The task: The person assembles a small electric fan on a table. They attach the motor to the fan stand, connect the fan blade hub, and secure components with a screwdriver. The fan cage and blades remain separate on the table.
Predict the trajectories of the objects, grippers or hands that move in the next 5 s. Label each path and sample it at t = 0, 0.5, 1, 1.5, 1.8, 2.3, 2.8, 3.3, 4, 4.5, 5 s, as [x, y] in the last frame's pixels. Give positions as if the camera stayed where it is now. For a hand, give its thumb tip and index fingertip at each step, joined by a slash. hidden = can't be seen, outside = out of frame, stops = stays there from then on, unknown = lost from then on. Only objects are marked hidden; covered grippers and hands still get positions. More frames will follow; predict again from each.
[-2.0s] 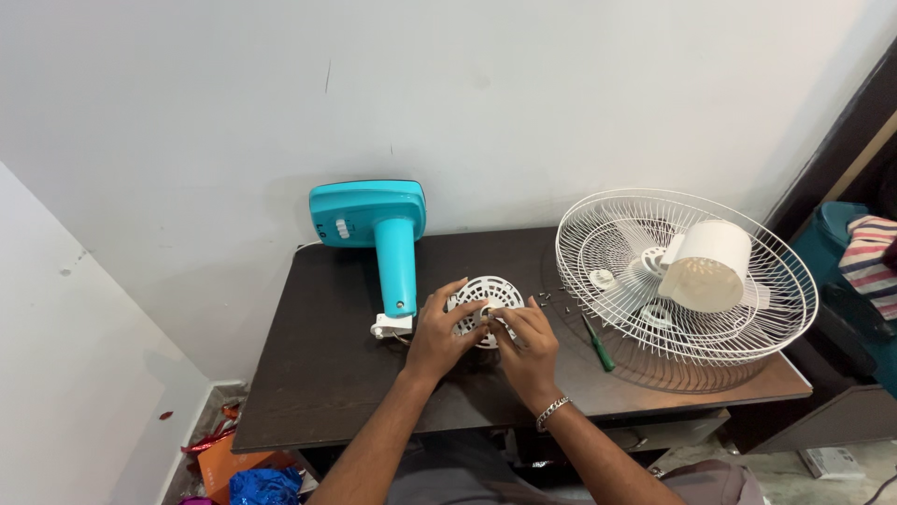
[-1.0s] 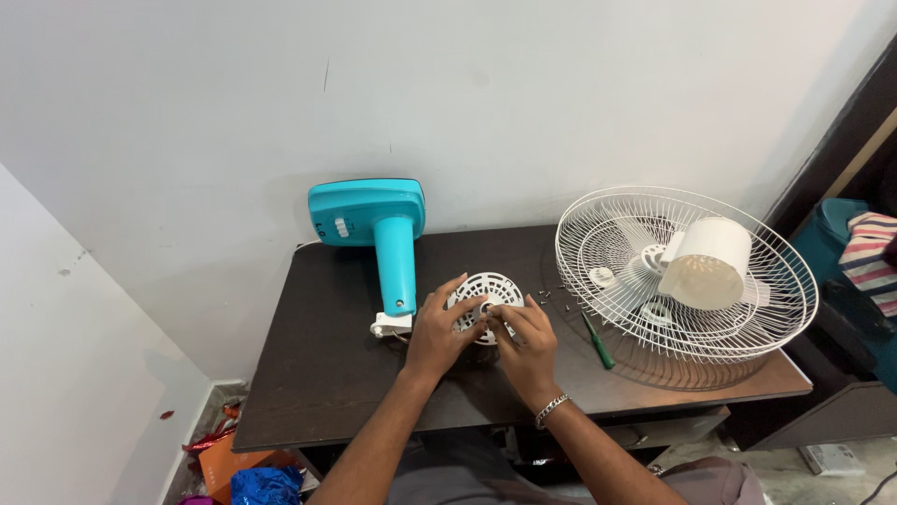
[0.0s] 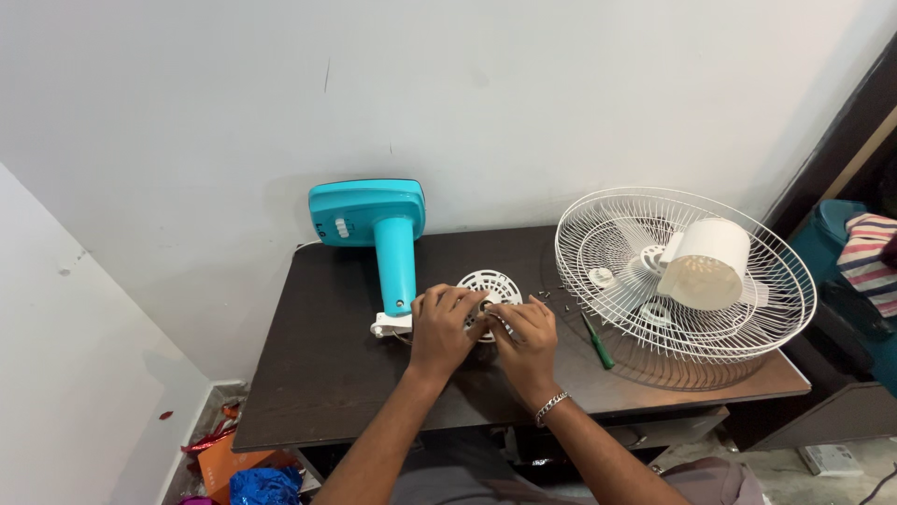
grey metal fan motor with shaft: hidden hidden hidden [477, 345] [477, 343] [478, 346] [479, 346] [480, 346] [480, 345] [479, 343] [477, 280]
left hand: [496, 317]/[484, 294] [483, 315]/[485, 299] [478, 319]/[481, 305] [481, 317]/[480, 305] [479, 315]/[477, 303] [481, 315]/[478, 304] [482, 316]/[480, 305] [481, 315]/[480, 305] [481, 316]/[479, 306] stops
right hand: [490, 319]/[490, 308] [488, 319]/[488, 308] [481, 324]/[482, 315] [559, 277]/[557, 269] [551, 309]/[549, 301] [551, 308]/[541, 305] [533, 328]/[535, 317] [521, 346]/[523, 340] [538, 322]/[538, 317] [546, 302]/[548, 299] [504, 315]/[509, 307]

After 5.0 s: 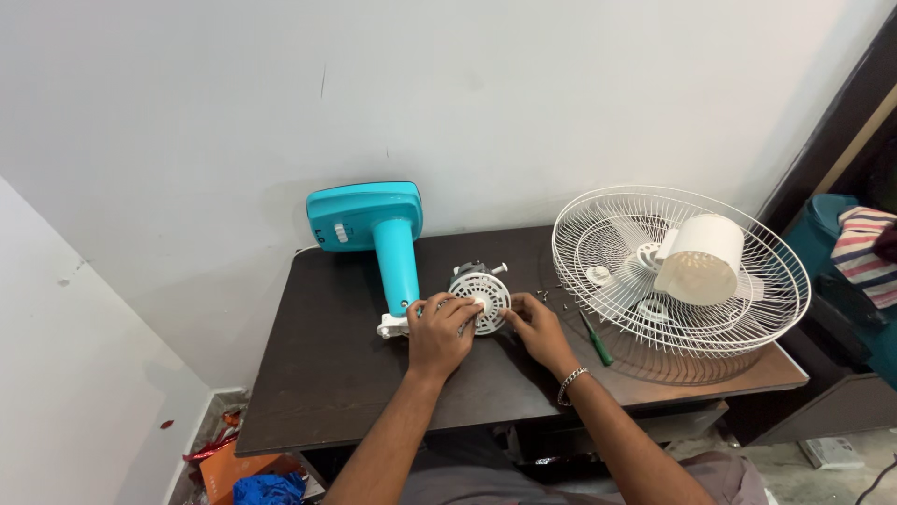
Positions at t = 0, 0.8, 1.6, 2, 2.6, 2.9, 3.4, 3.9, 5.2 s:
round white perforated motor cover: [478, 303] [485, 318] [533, 311] [610, 241] [606, 282] stops
grey metal fan motor with shaft: [474, 279] [482, 291] [480, 300] stops
left hand: [475, 320]/[478, 308] [493, 358]/[471, 294] [472, 337]/[488, 324] [497, 370]/[494, 356] [491, 357]/[491, 352] [490, 358]/[489, 352] [493, 355]/[479, 353] stops
right hand: [502, 313]/[507, 305] [500, 335]/[504, 313] [557, 303]/[560, 283] [605, 246]/[611, 236] [586, 276]/[594, 265] [556, 300]/[551, 285] [539, 301]/[536, 299] [563, 321]/[554, 301] [545, 302]/[534, 293]

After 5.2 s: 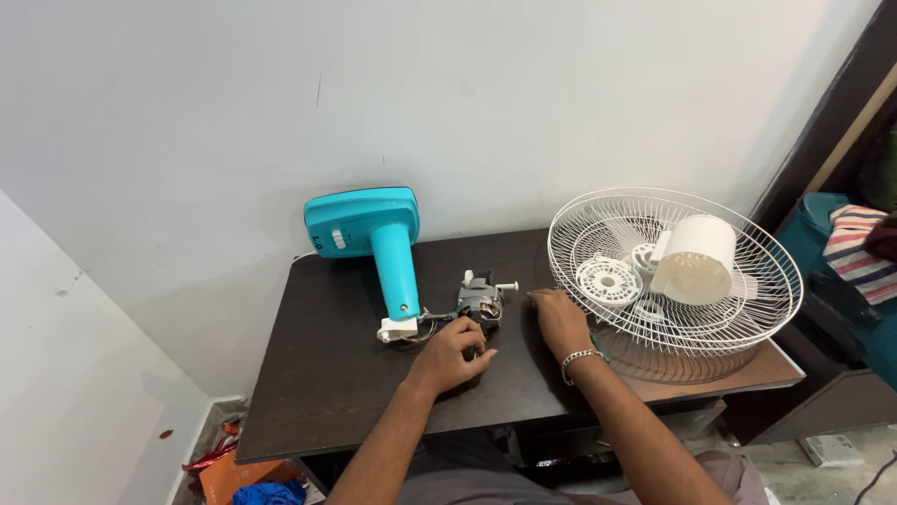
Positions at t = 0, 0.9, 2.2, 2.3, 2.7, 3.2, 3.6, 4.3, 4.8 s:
left hand: [492, 356]/[478, 356] [463, 319]/[455, 321] [463, 273]/[460, 276] [463, 264]/[459, 271] [447, 257]/[443, 270] [466, 264]/[436, 260] [471, 272]/[454, 270] [463, 266]/[443, 276] [487, 295]/[464, 276]
right hand: [543, 303]/[532, 295] [515, 335]/[513, 326] [511, 313]/[516, 308] [514, 308]/[515, 307] [504, 316]/[510, 315] [511, 310]/[513, 311] [517, 302]/[516, 293] [517, 305]/[517, 299] [524, 303]/[524, 295]

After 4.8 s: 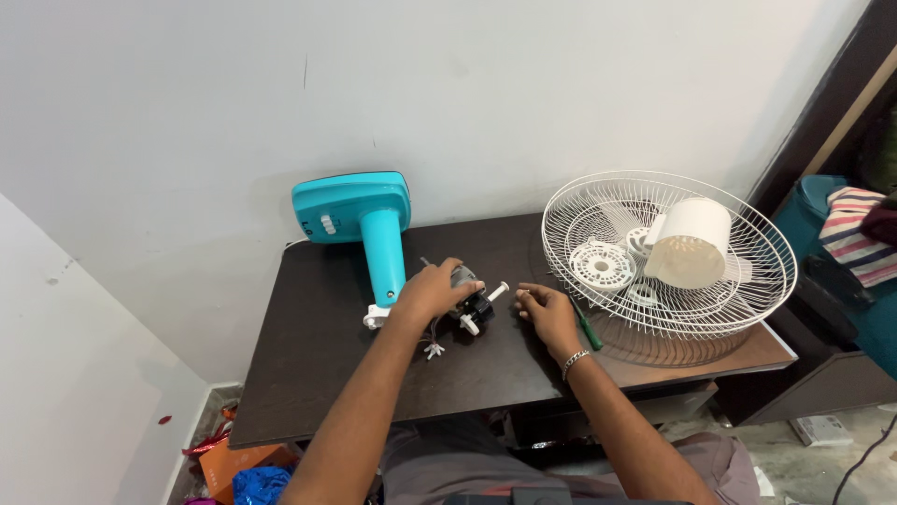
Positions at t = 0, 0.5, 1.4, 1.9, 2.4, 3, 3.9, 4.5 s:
grey metal fan motor with shaft: [467, 295] [463, 294] [465, 284] [467, 283] [466, 281] [464, 278] [463, 276] [469, 283]
left hand: [482, 286]/[458, 266] [470, 284]/[472, 265] [441, 302]/[448, 280] [437, 298]/[449, 276] [442, 303]/[448, 276] [446, 292]/[436, 271] [435, 288]/[431, 270] [445, 296]/[440, 273]
right hand: [520, 294]/[519, 286] [523, 294]/[520, 285] [503, 304]/[499, 297] [498, 310]/[497, 305] [494, 316]/[493, 308] stops

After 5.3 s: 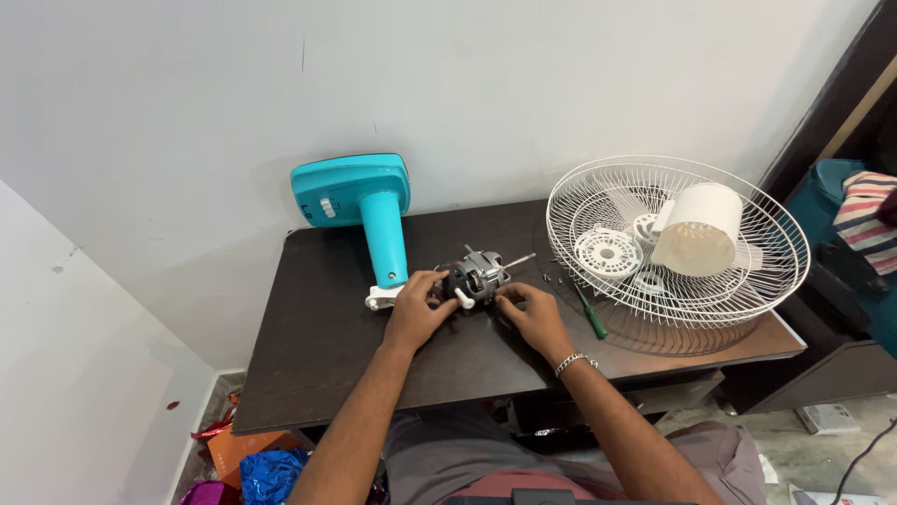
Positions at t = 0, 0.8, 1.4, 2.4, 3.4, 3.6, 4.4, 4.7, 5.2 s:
grey metal fan motor with shaft: [478, 278] [484, 279] [484, 279] [474, 273] [455, 258] [454, 259] [463, 271] [461, 282] [466, 281]
left hand: [457, 303]/[447, 273] [473, 314]/[468, 278] [469, 304]/[474, 272] [475, 302]/[477, 258] [473, 279]/[448, 241] [471, 279]/[445, 233] [458, 298]/[462, 249] [445, 309]/[472, 265] [453, 295]/[484, 268]
right hand: [500, 299]/[500, 292] [520, 282]/[518, 275] [520, 284]/[515, 274] [524, 281]/[522, 271] [515, 289]/[510, 277] [513, 289]/[509, 278] [513, 290]/[509, 280] [517, 286]/[515, 277] [510, 290]/[507, 282]

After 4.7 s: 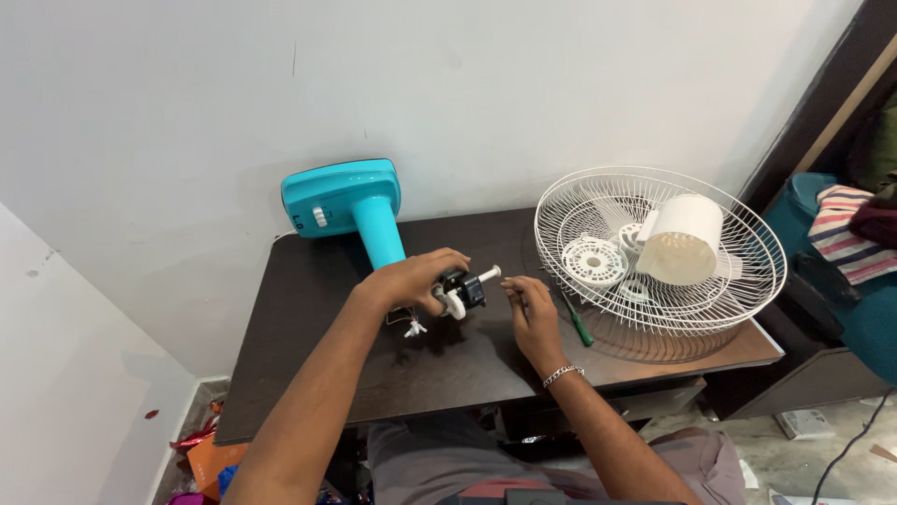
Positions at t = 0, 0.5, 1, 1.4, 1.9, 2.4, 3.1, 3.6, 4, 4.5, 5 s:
grey metal fan motor with shaft: [451, 288] [457, 286] [469, 286] [473, 286] [469, 279] [466, 278] [465, 280] [464, 280] [475, 285] [478, 294] [465, 283]
turquoise fan stand with base: [357, 216] [357, 216] [357, 216] [357, 216] [357, 216] [368, 218] [378, 198] [398, 196] [433, 199] [443, 200] [413, 206]
left hand: [435, 314]/[463, 271] [443, 301]/[475, 273] [462, 282]/[471, 274] [463, 275]/[471, 279] [440, 323]/[428, 264] [434, 304]/[429, 274] [425, 255]/[442, 230] [476, 237]/[475, 223] [491, 272]/[499, 262] [507, 278]/[528, 262] [438, 309]/[412, 258]
right hand: [507, 292]/[506, 283] [501, 295]/[498, 288] [510, 296]/[509, 292] [507, 299]/[503, 289] [500, 300]/[498, 293] [497, 301]/[494, 295] [497, 303]/[493, 297] [498, 304]/[493, 297] [499, 303]/[497, 296] [497, 306]/[494, 283] [495, 306]/[493, 296]

